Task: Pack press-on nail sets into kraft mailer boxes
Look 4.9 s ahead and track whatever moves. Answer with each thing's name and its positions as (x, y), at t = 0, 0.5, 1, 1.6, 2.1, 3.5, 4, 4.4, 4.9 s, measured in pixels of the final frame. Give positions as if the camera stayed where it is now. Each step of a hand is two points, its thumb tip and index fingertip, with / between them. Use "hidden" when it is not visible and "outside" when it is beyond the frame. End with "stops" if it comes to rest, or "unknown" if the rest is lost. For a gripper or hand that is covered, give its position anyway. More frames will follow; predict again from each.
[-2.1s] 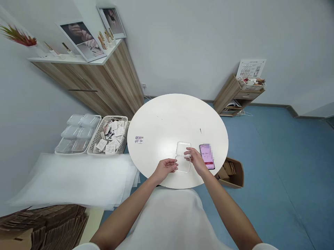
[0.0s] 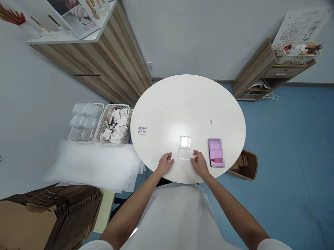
card of purple press-on nails: (142, 130) (142, 130) (143, 131) (142, 131) (145, 135) (184, 155) (184, 155) (185, 155) (182, 158)
left hand: (173, 161)/(172, 155) (137, 139)/(138, 133) (139, 135)/(139, 127) (138, 136)/(139, 127) (141, 141)/(142, 130) (179, 160)/(181, 150) (179, 160)/(181, 148) (179, 159)/(180, 152) (176, 155)/(176, 153)
right hand: (193, 159)/(194, 151) (154, 145)/(152, 137) (147, 135)/(149, 127) (147, 135)/(148, 128) (150, 141)/(150, 131) (189, 161)/(189, 150) (189, 162)/(189, 150) (192, 158)/(191, 149) (190, 162)/(189, 152)

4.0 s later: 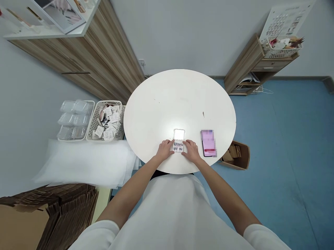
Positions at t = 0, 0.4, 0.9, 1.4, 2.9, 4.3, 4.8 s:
clear plastic hinged case: (178, 141) (179, 142) (176, 144) (179, 147) (187, 148) (140, 129) (135, 126)
card of purple press-on nails: (178, 147) (179, 147) (175, 149) (178, 153) (187, 148) (140, 130) (135, 126)
left hand: (173, 153)/(175, 141) (173, 151)/(174, 145) (169, 146)/(170, 145) (171, 151)/(172, 148) (182, 153)/(181, 156) (138, 135)/(137, 127) (134, 132)/(131, 124)
right hand: (183, 153)/(183, 142) (185, 150)/(185, 141) (183, 152)/(182, 143) (189, 141)/(187, 138) (192, 152)/(192, 149) (144, 136)/(144, 122) (139, 132)/(138, 120)

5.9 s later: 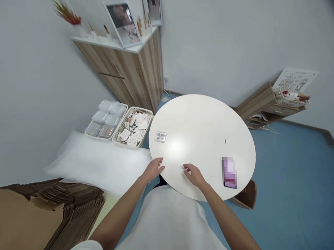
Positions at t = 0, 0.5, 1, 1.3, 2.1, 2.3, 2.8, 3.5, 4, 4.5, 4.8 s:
white foam wrapping sheet: (102, 162) (102, 162) (102, 162) (102, 162) (100, 163) (97, 164) (92, 168) (132, 157) (189, 156) (204, 145) (195, 151)
left hand: (164, 166)/(163, 159) (159, 197)/(156, 184) (132, 197)/(128, 188) (124, 187)/(121, 178) (114, 178)/(116, 172) (108, 175)/(113, 173) (117, 177)/(116, 170) (141, 171)/(128, 166) (191, 166)/(183, 152) (194, 160)/(193, 149) (186, 163)/(180, 149)
right hand: (186, 172)/(183, 166) (182, 181)/(179, 176) (148, 180)/(144, 177) (129, 177)/(127, 168) (118, 174)/(113, 173) (109, 180)/(105, 171) (111, 170)/(112, 164) (157, 163)/(155, 159) (215, 171)/(215, 164) (220, 171)/(218, 163) (211, 176)/(211, 168)

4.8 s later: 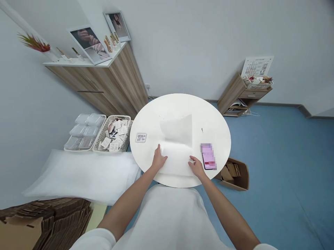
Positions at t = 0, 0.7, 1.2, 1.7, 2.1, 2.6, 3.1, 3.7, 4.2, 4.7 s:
clear plastic hinged case: (141, 138) (141, 138) (141, 138) (141, 138) (141, 138) (150, 141) (177, 158) (177, 162) stops
card of purple press-on nails: (141, 138) (141, 138) (141, 138) (141, 138) (141, 138) (150, 141) (177, 158) (177, 162) stops
white foam wrapping sheet: (176, 144) (177, 150) (178, 148) (178, 148) (178, 148) (178, 148) (178, 148) (178, 148) (178, 150) (178, 154)
left hand: (166, 157)/(159, 145) (166, 165)/(169, 157) (166, 164)/(170, 156) (136, 141)/(133, 138) (134, 140)/(135, 138) (142, 143)/(144, 140) (170, 160)/(171, 156) (166, 175)/(167, 167) (169, 181)/(169, 177) (165, 177)/(166, 177)
right hand: (191, 163)/(190, 156) (188, 169)/(186, 162) (186, 168)/(186, 160) (149, 146)/(149, 141) (144, 145)/(145, 139) (158, 148)/(156, 141) (187, 168)/(183, 160) (187, 180)/(184, 173) (186, 176)/(184, 178) (181, 184)/(182, 178)

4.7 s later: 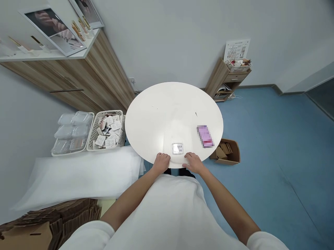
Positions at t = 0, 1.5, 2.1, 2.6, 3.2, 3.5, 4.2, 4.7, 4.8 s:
left hand: (168, 161)/(169, 161) (174, 157)/(176, 151) (176, 156)/(177, 151) (174, 149)/(175, 147) (165, 147)/(163, 143) (176, 154)/(176, 148) (176, 160)/(178, 153) (171, 146)/(171, 143) (169, 145)/(169, 142)
right hand: (185, 164)/(185, 158) (181, 156)/(178, 151) (182, 154)/(181, 152) (183, 148)/(181, 145) (189, 142)/(187, 138) (182, 155)/(180, 150) (183, 159)/(181, 154) (181, 144)/(180, 143) (182, 143)/(181, 140)

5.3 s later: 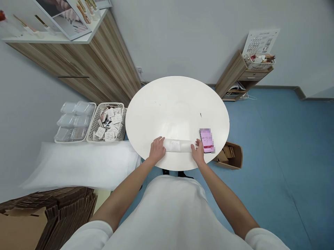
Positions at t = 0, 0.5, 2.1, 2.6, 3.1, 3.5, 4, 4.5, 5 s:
white foam wrapping sheet: (177, 140) (176, 140) (171, 140) (169, 140) (173, 138) (173, 138) (173, 138) (173, 139) (173, 152)
left hand: (163, 147)/(165, 138) (176, 160)/(180, 148) (168, 158)/(163, 151) (164, 148)/(154, 151) (175, 151)/(173, 147) (179, 161)/(180, 152) (175, 155)/(176, 145) (172, 156)/(175, 143) (168, 165)/(175, 155)
right hand: (193, 146)/(197, 140) (186, 145)/(197, 141) (180, 153)/(176, 144) (181, 152)/(175, 144) (179, 152)/(174, 144) (177, 145)/(176, 143) (178, 145)/(177, 142) (178, 154)/(174, 145) (177, 168)/(172, 156)

